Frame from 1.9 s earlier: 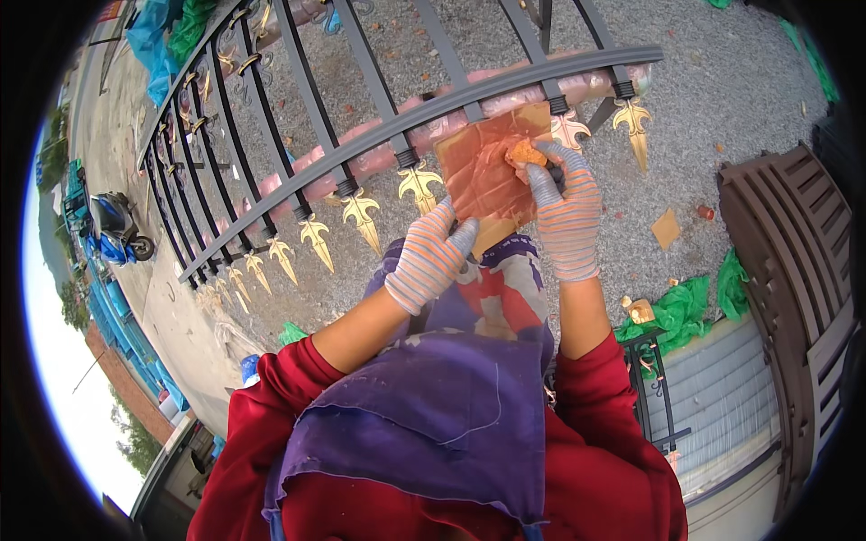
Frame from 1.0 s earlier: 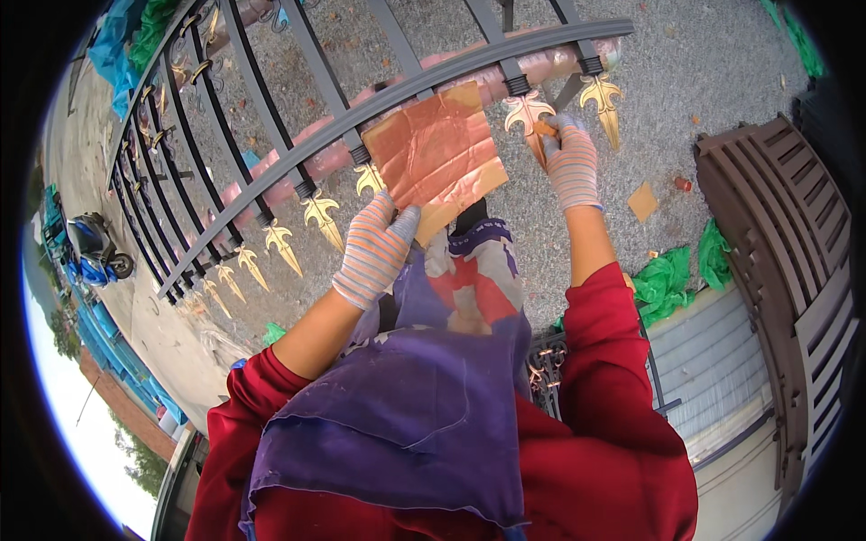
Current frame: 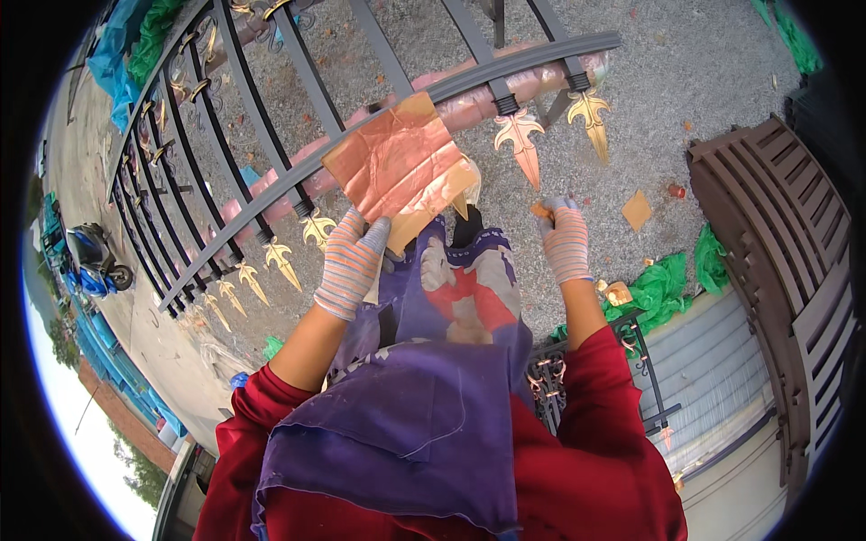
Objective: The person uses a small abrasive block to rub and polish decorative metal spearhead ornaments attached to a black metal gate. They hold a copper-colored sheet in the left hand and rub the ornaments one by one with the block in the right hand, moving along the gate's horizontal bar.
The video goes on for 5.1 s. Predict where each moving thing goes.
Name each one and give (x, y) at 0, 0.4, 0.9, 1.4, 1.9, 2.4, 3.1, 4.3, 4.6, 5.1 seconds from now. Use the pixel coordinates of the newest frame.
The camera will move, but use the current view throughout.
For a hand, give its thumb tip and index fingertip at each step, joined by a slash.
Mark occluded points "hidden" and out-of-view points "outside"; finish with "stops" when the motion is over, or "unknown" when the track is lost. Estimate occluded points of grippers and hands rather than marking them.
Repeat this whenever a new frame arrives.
copper-colored cardboard sheet: (401, 168) (406, 155) (391, 154) (376, 163) (355, 171) (377, 154) (534, 130) (491, 128) (480, 126) (481, 132)
small orange abrasive block: (541, 211) (533, 197) (564, 157) (508, 136) (534, 159) (547, 204) (557, 102) (583, 108) (594, 100) (569, 125)
left hand: (388, 226)/(383, 229) (392, 215)/(390, 213) (387, 207)/(387, 212) (370, 227)/(369, 214) (350, 234)/(350, 219) (372, 216)/(372, 212) (529, 196)/(517, 176) (485, 182)/(477, 183) (475, 180)/(470, 182) (469, 185)/(465, 187)
right hand: (544, 211)/(543, 196) (537, 203)/(539, 188) (556, 158)/(563, 145) (512, 152)/(518, 137) (538, 170)/(541, 156) (545, 209)/(553, 201) (569, 117)/(571, 97) (598, 119)/(594, 102) (602, 113)/(603, 97) (579, 137)/(577, 122)

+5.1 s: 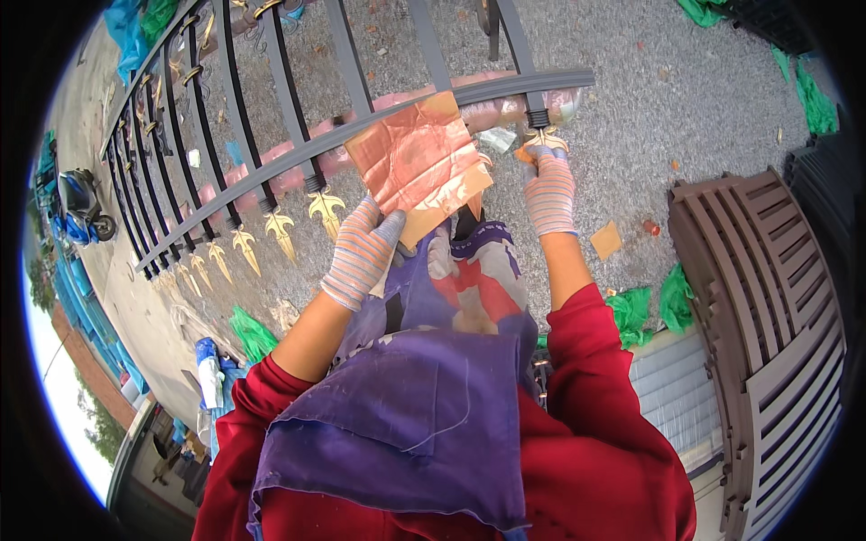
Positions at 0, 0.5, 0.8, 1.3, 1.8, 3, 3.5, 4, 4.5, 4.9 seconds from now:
copper-colored cardboard sheet: (419, 164) (410, 168) (403, 168) (414, 173) (412, 172) (428, 177) (432, 182) (434, 184) (455, 188) (459, 194)
small orange abrasive block: (525, 156) (524, 160) (543, 146) (522, 138) (555, 137) (554, 150) (547, 154) (536, 166) (502, 174) (470, 199)
left hand: (400, 215)/(397, 214) (399, 219)/(396, 222) (390, 221)/(389, 221) (399, 226)/(399, 220) (397, 226)/(391, 231) (413, 230)/(408, 235) (412, 230)/(405, 236) (410, 235)/(407, 229) (439, 236)/(430, 241) (433, 241)/(426, 236)
right hand: (534, 169)/(534, 154) (535, 174)/(531, 156) (555, 160)/(551, 140) (537, 149)/(524, 130) (568, 148)/(560, 129) (561, 162)/(564, 146) (553, 165)/(558, 150) (542, 178)/(544, 162) (508, 190)/(516, 170) (482, 212)/(480, 191)

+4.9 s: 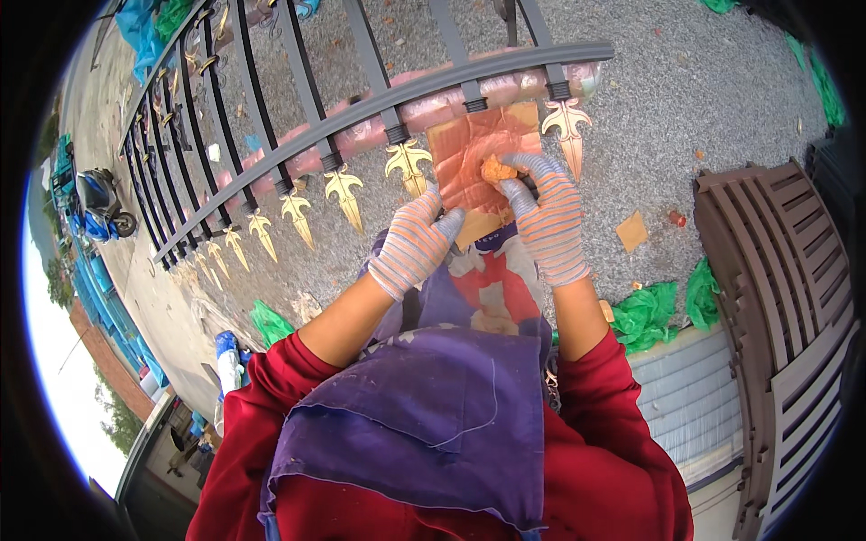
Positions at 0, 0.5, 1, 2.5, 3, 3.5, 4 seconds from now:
copper-colored cardboard sheet: (484, 168) (486, 163) (460, 156) (469, 150) (460, 145) (446, 141) (419, 132)
small orange abrasive block: (497, 170) (501, 162) (576, 146) (593, 189) (614, 129) (566, 115) (581, 149)
left hand: (457, 217)/(450, 212) (458, 212)/(449, 211) (438, 199)/(429, 206) (446, 199)/(434, 204) (440, 194)/(433, 198) (427, 191)/(423, 203) (401, 185)/(400, 177)
right hand: (509, 184)/(507, 162) (509, 176)/(504, 156) (580, 158)/(587, 142) (590, 188)/(600, 182) (616, 135)/(624, 128) (569, 134)/(574, 120) (588, 155)/(597, 146)

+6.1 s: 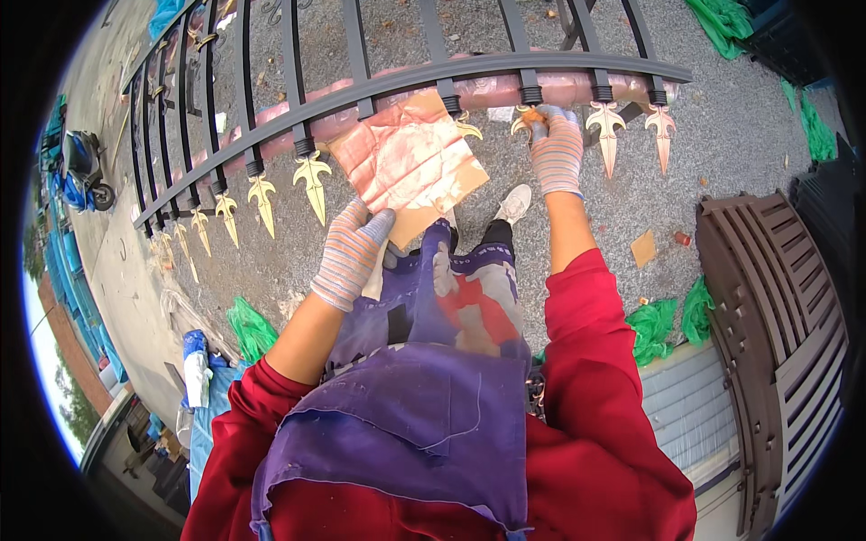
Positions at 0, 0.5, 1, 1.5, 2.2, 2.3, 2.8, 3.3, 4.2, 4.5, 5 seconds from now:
copper-colored cardboard sheet: (407, 164) (420, 161) (430, 164) (439, 174) (443, 161) (446, 159) (454, 182) (432, 186) (415, 176) stops
small orange abrasive block: (530, 118) (516, 140) (433, 152) (413, 191) (437, 181) (431, 188) (481, 161) (553, 148) (545, 123) (538, 122) (571, 116)
left hand: (394, 214)/(392, 219) (399, 209)/(400, 207) (413, 218)/(413, 200) (415, 223)/(413, 213) (422, 210)/(421, 198) (426, 208)/(426, 193) (427, 226)/(429, 207) (402, 231)/(398, 231) (392, 219)/(388, 227) stops
right hand: (537, 128)/(535, 113) (525, 142)/(527, 126) (456, 158)/(451, 141) (433, 192)/(423, 173) (457, 185)/(452, 169) (449, 190)/(444, 174) (487, 172)/(481, 157) (555, 161)/(552, 143) (566, 129)/(552, 111) (566, 130)/(550, 112) (579, 127)/(569, 109)

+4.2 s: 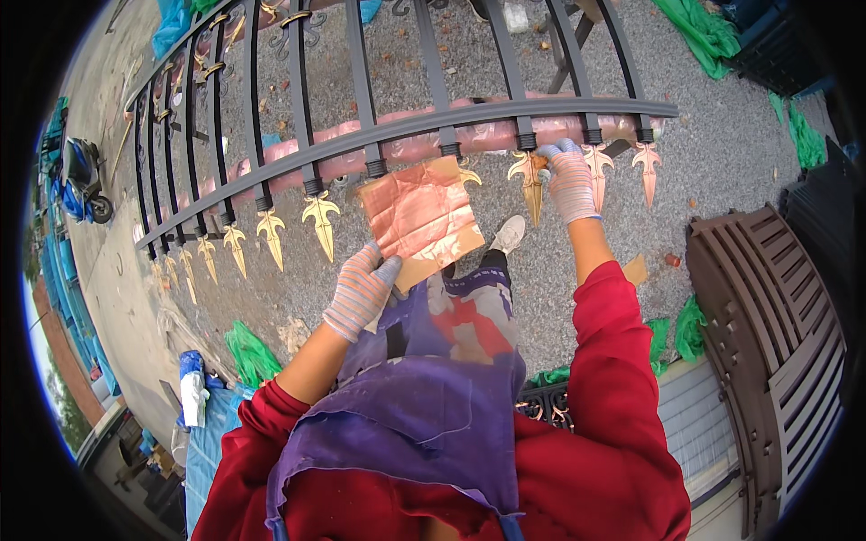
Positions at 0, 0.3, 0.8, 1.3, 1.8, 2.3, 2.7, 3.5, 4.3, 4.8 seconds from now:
copper-colored cardboard sheet: (421, 219) (423, 216) (425, 218) (423, 214) (419, 215) (403, 214) (398, 220) (411, 215) (430, 223) (424, 221)
small orange abrasive block: (539, 162) (532, 162) (563, 155) (552, 169) (507, 178) (528, 164) (527, 161) (542, 225) (531, 206) (540, 222)
left hand: (400, 259)/(396, 266) (401, 257)/(397, 262) (403, 257)/(398, 264) (399, 257)/(393, 265) (397, 254)/(393, 262) (387, 258)/(384, 260) (382, 261)/(381, 262) (391, 255)/(387, 260) (403, 261)/(399, 265) (399, 263)/(399, 263)
right hand: (559, 167)/(545, 151) (559, 168)/(543, 152) (570, 165)/(561, 148) (566, 179)/(563, 165) (517, 187)/(513, 171) (540, 173)/(534, 150) (540, 169)/(535, 149) (548, 227)/(547, 212) (536, 211)/(538, 199) (545, 221)/(548, 211)

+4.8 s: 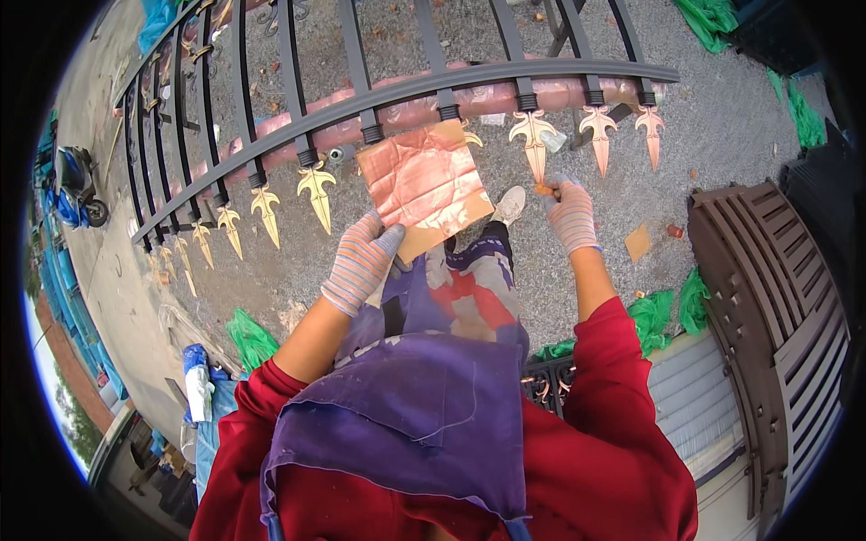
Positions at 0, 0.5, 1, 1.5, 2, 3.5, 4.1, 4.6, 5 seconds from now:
copper-colored cardboard sheet: (425, 187) (419, 184) (414, 181) (408, 184) (416, 189) (456, 219) (392, 204) (374, 201) (373, 196)
small orange abrasive block: (544, 189) (549, 190) (542, 176) (544, 185) (565, 141) (527, 128) (490, 156) (462, 149) (454, 133)
left hand: (400, 231)/(400, 232) (400, 225)/(401, 226) (399, 225)/(396, 233) (389, 223)/(389, 227) (396, 226)/(394, 229) (433, 262)/(433, 259) (381, 250)/(383, 244) (365, 248)/(368, 247) (365, 242)/(368, 241)
right hand: (550, 188)/(553, 178) (552, 192)/(553, 181) (548, 182)/(548, 170) (548, 193)/(550, 180) (563, 150)/(571, 141) (532, 139)/(533, 124) (500, 162)/(501, 151) (473, 161)/(467, 142) (468, 143)/(463, 129)

